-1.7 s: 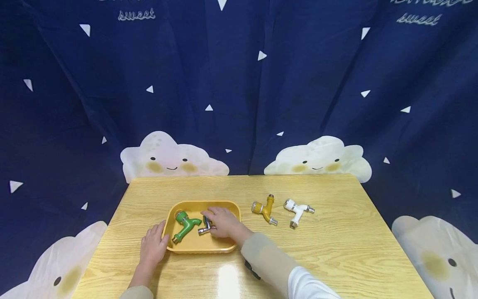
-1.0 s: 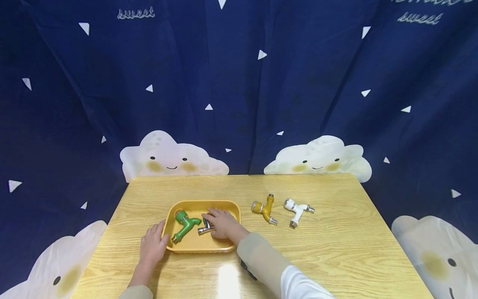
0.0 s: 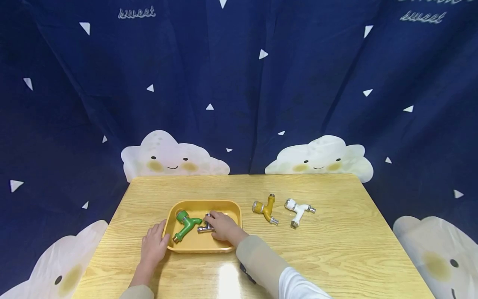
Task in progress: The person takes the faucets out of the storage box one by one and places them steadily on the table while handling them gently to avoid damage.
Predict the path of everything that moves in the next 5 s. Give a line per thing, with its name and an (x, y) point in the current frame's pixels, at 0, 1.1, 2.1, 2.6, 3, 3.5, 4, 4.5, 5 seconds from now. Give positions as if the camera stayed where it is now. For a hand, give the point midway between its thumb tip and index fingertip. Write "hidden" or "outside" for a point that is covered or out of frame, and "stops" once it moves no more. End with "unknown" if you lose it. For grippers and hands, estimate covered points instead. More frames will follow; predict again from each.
chrome faucet: (208, 226) (211, 230) (208, 221) (218, 217) (233, 215) (248, 217) (260, 225) (263, 234) (263, 238)
right hand: (210, 227) (213, 234) (209, 224) (218, 218) (233, 217) (249, 219) (259, 228) (263, 235) (263, 239)

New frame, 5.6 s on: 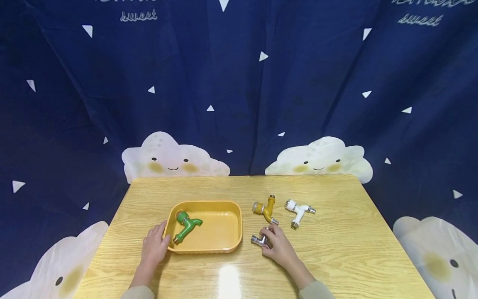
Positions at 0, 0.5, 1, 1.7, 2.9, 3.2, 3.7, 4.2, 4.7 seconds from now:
right hand: (264, 241) (263, 241) (262, 238) (235, 215) (195, 226) (192, 228) (188, 231) (187, 234) (186, 237)

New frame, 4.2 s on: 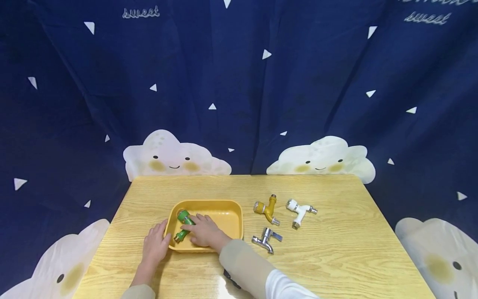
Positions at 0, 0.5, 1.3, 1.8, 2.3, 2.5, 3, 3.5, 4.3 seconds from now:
green faucet: (188, 224) (189, 224) (192, 227) (199, 229) (203, 229) (205, 229) (207, 223) (212, 217) (236, 211)
right hand: (188, 233) (187, 236) (193, 237) (199, 241) (204, 240) (205, 240) (206, 231) (211, 224) (233, 217)

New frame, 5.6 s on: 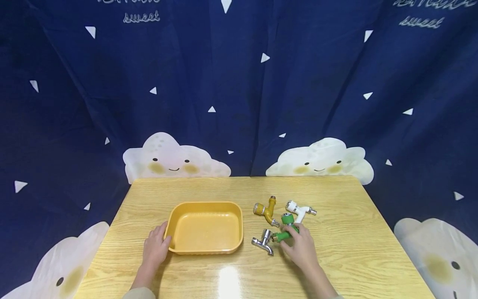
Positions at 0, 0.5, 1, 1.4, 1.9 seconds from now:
green faucet: (290, 229) (298, 240) (301, 246) stops
right hand: (284, 235) (293, 245) (296, 251) stops

